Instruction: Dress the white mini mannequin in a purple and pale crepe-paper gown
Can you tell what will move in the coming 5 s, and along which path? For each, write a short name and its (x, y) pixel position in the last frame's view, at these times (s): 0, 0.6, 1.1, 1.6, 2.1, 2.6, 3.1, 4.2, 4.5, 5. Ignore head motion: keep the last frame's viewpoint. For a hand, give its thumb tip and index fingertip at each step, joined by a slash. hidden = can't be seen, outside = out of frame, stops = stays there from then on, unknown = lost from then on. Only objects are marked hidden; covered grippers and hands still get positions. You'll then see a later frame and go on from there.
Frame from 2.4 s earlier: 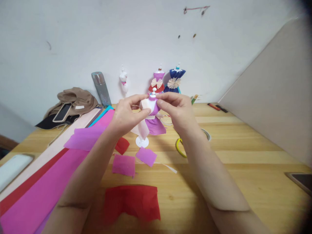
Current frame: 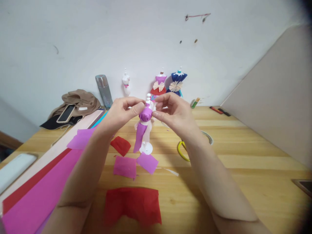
left hand: (149, 104)/(148, 109) (142, 107)/(143, 110) (145, 108)/(145, 113) (145, 108)/(144, 112) (146, 110)/(145, 113) (146, 109)/(147, 112) (146, 109)/(146, 112) (146, 108)/(146, 111) (147, 107)/(148, 111) (140, 98)/(141, 99)
right hand: (150, 112)/(154, 104) (152, 111)/(152, 109) (149, 111)/(149, 111) (152, 111)/(154, 111) (154, 108)/(153, 108) (152, 106)/(152, 112) (155, 107)/(154, 111) (152, 109)/(151, 110) (156, 105)/(152, 107) (157, 111)/(155, 108)

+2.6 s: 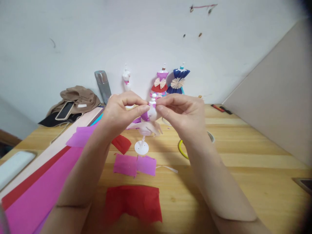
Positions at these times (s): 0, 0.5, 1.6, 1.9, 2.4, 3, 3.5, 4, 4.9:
left hand: (147, 107)/(148, 110) (148, 106)/(147, 109) (148, 105)/(148, 108) (148, 104)/(149, 108) (141, 94)/(142, 96) (142, 109)/(143, 106) (141, 109)/(144, 106) (132, 114)/(134, 97) (137, 124)/(144, 113)
right hand: (154, 103)/(155, 109) (157, 104)/(156, 108) (154, 106)/(153, 107) (158, 102)/(154, 104) (160, 108)/(157, 106) (139, 116)/(144, 86) (144, 115)/(141, 93) (167, 110)/(169, 110) (152, 141)/(148, 142)

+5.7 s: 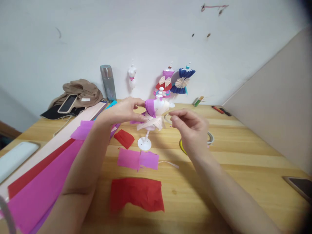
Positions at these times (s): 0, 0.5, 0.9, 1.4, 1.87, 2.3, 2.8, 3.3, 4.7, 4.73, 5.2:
white mini mannequin in purple and pale crepe-paper gown: (153, 120) (154, 120) (153, 120) (151, 108) (158, 114) (161, 115) (161, 115) (162, 113) stops
left hand: (150, 120)/(154, 113) (147, 121)/(153, 111) (155, 120)/(155, 116) (154, 106)/(154, 100) (161, 111)/(159, 108) (161, 113)/(161, 111) (160, 114)/(163, 111) (161, 112)/(162, 110) (164, 113)/(162, 110) (164, 113)/(162, 110) (161, 115)/(163, 110)
right hand: (171, 116)/(169, 116) (145, 139)/(146, 134) (142, 137)/(141, 138) (156, 124)/(155, 123) (161, 121)/(168, 124) (171, 119)/(175, 123) (170, 116)/(169, 120) (170, 114)/(167, 118) (171, 114)/(169, 115) (171, 114)/(168, 115) (167, 115)/(162, 118)

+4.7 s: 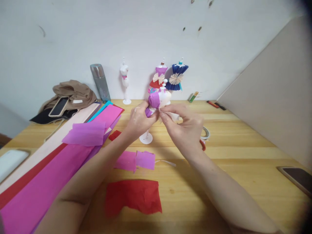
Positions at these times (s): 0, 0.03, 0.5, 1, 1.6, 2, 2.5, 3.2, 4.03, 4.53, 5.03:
left hand: (157, 112)/(155, 108) (157, 112)/(155, 108) (155, 114)/(156, 109) (151, 114)/(155, 110) (153, 112)/(152, 114) (155, 112)/(151, 112) (158, 112)/(157, 101) (156, 107)/(157, 106) (155, 108)/(155, 113) (155, 107)/(152, 114) unknown
right hand: (163, 112)/(160, 114) (163, 113)/(160, 114) (159, 114)/(154, 117) (157, 117)/(149, 117) (148, 121)/(148, 117) (146, 123)/(147, 118) (155, 118)/(151, 119) (162, 110)/(164, 118) (162, 110)/(163, 115) (161, 111)/(162, 114) (155, 115)/(155, 116)

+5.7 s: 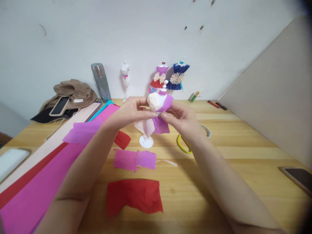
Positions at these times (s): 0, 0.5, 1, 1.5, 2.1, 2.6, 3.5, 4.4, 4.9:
left hand: (161, 116)/(161, 109) (159, 106)/(158, 107) (154, 94)/(157, 95) (146, 85)/(151, 84) (142, 128)/(145, 122) (132, 121)/(133, 117) (161, 114)/(158, 109) stops
right hand: (158, 114)/(155, 109) (156, 115)/(154, 107) (156, 115)/(152, 108) (156, 114)/(152, 108) (156, 111)/(153, 107) (152, 119)/(151, 111) (153, 126)/(156, 99) (150, 128)/(154, 126) (155, 124)/(161, 135)

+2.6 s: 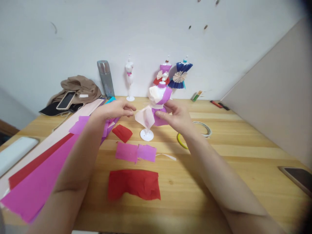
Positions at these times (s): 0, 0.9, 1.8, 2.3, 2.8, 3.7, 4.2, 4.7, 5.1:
white mini mannequin in purple and pale crepe-paper gown: (156, 108) (154, 108) (155, 108) (156, 108) (144, 102) (147, 106) (147, 107) stops
left hand: (135, 115)/(136, 112) (162, 107)/(160, 103) (162, 107)/(161, 105) (161, 108)/(159, 105) (149, 102)/(146, 98) (153, 106)/(150, 102) (154, 106)/(151, 104) (147, 108)/(150, 105) (145, 107)/(150, 105)
right hand: (154, 112)/(153, 105) (155, 119)/(158, 93) (151, 121)/(156, 120) (157, 117)/(162, 128) (156, 118)/(159, 110) (162, 114)/(162, 113) (156, 110)/(162, 115) (154, 110)/(157, 112) (153, 112)/(154, 110)

